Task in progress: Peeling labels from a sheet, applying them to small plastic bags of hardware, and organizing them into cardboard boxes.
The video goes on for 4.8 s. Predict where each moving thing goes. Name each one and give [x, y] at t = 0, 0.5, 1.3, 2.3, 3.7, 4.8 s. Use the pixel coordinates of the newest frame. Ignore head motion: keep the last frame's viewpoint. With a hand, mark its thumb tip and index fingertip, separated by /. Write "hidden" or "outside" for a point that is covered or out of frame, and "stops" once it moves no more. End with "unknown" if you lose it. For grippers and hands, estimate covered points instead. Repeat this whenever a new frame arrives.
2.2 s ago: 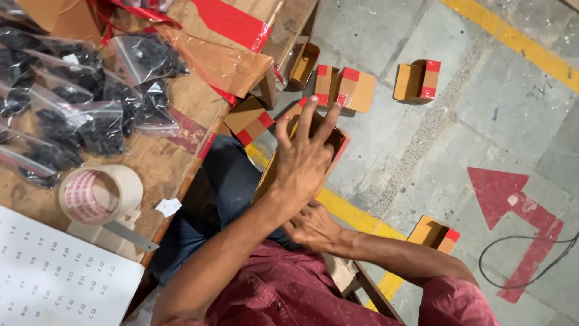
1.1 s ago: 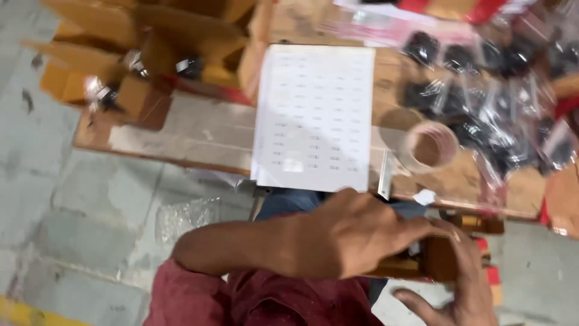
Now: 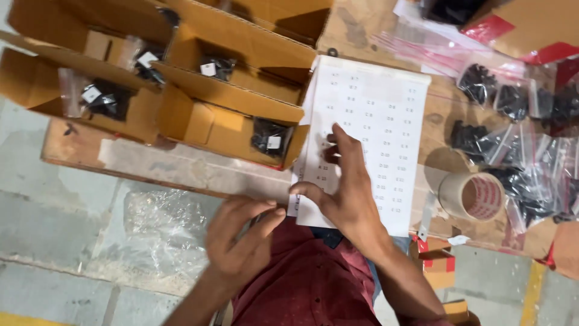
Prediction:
white sheet of printed labels: [366, 149] [381, 145] [388, 144] [389, 161] [421, 137] [416, 144]
white paper with black lettering: [303, 136] [303, 136] [320, 131] [333, 134] [382, 116] [391, 127]
left hand: [281, 214]/[280, 207] [343, 210]/[316, 165] [345, 219]/[328, 176] [345, 224]/[334, 180] [389, 232]/[378, 174] [391, 210]/[385, 152]
right hand: [291, 195]/[336, 125] [381, 188]/[440, 160] [368, 102]/[389, 39] [380, 112]/[379, 83] [442, 209]/[482, 178] [459, 214]/[494, 202]

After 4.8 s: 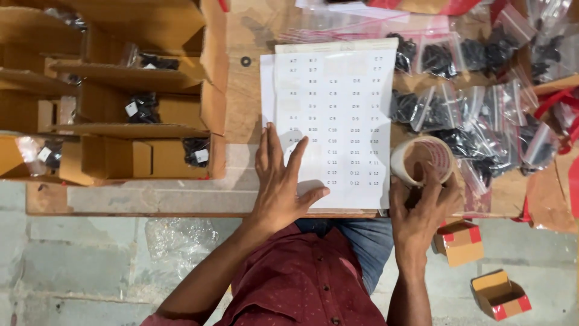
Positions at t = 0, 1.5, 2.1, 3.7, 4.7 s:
red-taped cardboard box of labelled bags: hidden hidden hidden outside [464, 7]
left hand: [329, 192]/[305, 138] [315, 179]/[302, 151] [303, 183]/[296, 162] [294, 185]/[293, 168] [296, 183]/[297, 169]
right hand: [397, 184]/[423, 164] [401, 179]/[433, 162] [405, 180]/[430, 161] outside outside

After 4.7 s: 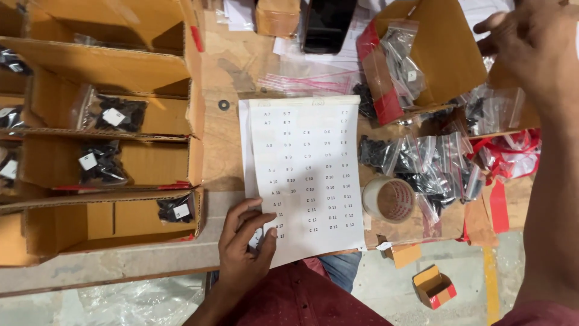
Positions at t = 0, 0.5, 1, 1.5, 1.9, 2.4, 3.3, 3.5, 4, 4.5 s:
red-taped cardboard box of labelled bags: [416, 63] [441, 57] [416, 34] [421, 44] stops
small clear zip bag with a few black screws: hidden hidden hidden hidden hidden hidden [506, 139] [429, 180] [341, 202] [329, 219]
left hand: [273, 230]/[273, 216] [274, 232]/[273, 218] [273, 231]/[272, 216] [273, 231]/[272, 216] [274, 231]/[273, 216] [275, 234]/[276, 219] [286, 234]/[282, 216] [326, 251]/[319, 216] [335, 220]/[324, 184] [314, 217]/[307, 184]
right hand: [480, 35]/[485, 17] [500, 43]/[506, 26] [474, 1]/outside [476, 45]/[472, 36] [498, 79]/[490, 67] [533, 113]/[525, 97] [514, 109]/[516, 101] [447, 160]/[439, 151] [349, 212]/[351, 180] [348, 201]/[345, 178]

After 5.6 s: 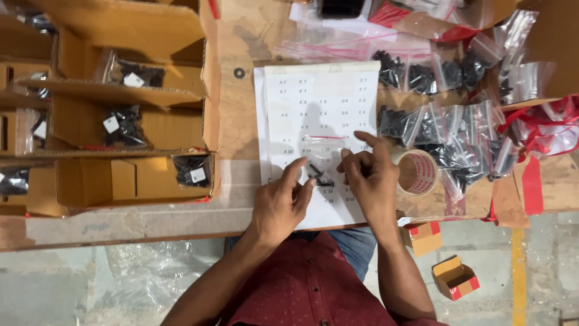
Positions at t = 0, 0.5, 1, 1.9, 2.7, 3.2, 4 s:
small clear zip bag with a few black screws: [321, 165] [329, 163] [329, 163] [329, 163] [333, 168] outside hidden
left hand: [312, 182]/[303, 157] [314, 180]/[308, 161] [318, 174]/[314, 153] [312, 146]/[311, 135] [306, 136]/[306, 128] stops
right hand: [346, 154]/[355, 136] [376, 150]/[390, 123] [387, 16]/outside [335, 17]/outside [334, 171]/[336, 160] outside [528, 99]/[532, 84]

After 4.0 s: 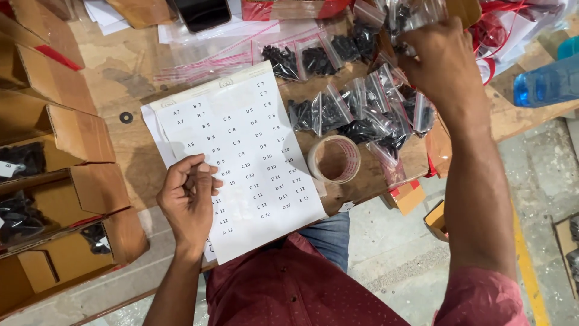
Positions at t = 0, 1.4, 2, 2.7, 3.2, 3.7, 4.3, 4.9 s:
narrow red-taped cardboard box full of hardware bags: [143, 11] outside outside [123, 48] [184, 62] [184, 69] stops
left hand: [206, 167]/[204, 158] [207, 170]/[205, 160] [200, 172]/[201, 163] [211, 173]/[208, 165] [215, 173]/[212, 165] [220, 171]/[219, 162] [198, 170]/[191, 159] [204, 206]/[187, 187]
right hand: [404, 56]/[401, 40] [148, 21]/[130, 3] [154, 50]/[143, 37] [192, 80]/[184, 79] [250, 51]/[237, 58] [247, 53]/[224, 52] [232, 118]/[205, 104] [260, 196]/[253, 183]

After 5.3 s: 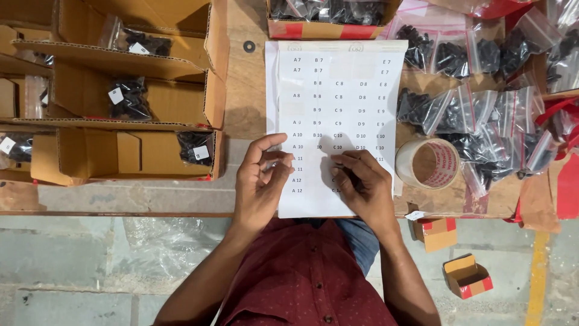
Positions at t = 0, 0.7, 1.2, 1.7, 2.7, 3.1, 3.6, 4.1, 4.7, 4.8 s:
white sheet of printed labels: [338, 129] [338, 129] [338, 129] [350, 108] [343, 128] [343, 128] [343, 128] [340, 130] [329, 135] [321, 136]
thin metal blade: hidden hidden hidden [421, 215] [402, 201] [404, 197] [405, 191] [407, 184] [373, 161] [375, 160]
left hand: [292, 163]/[285, 140] [347, 218]/[350, 197] [359, 233]/[375, 210] [353, 178]/[360, 164] [298, 224]/[301, 197] [303, 225]/[302, 194] [304, 224]/[297, 188] [299, 213]/[307, 201] [327, 222]/[337, 212] [325, 220]/[335, 210]
right hand: [334, 172]/[334, 158] [408, 238]/[414, 229] [489, 248]/[498, 242] [448, 250]/[454, 243] [398, 213]/[400, 206] [387, 220]/[399, 200] [419, 236]/[428, 231] [426, 197]/[428, 189] [405, 172]/[398, 165] [407, 171]/[398, 164]

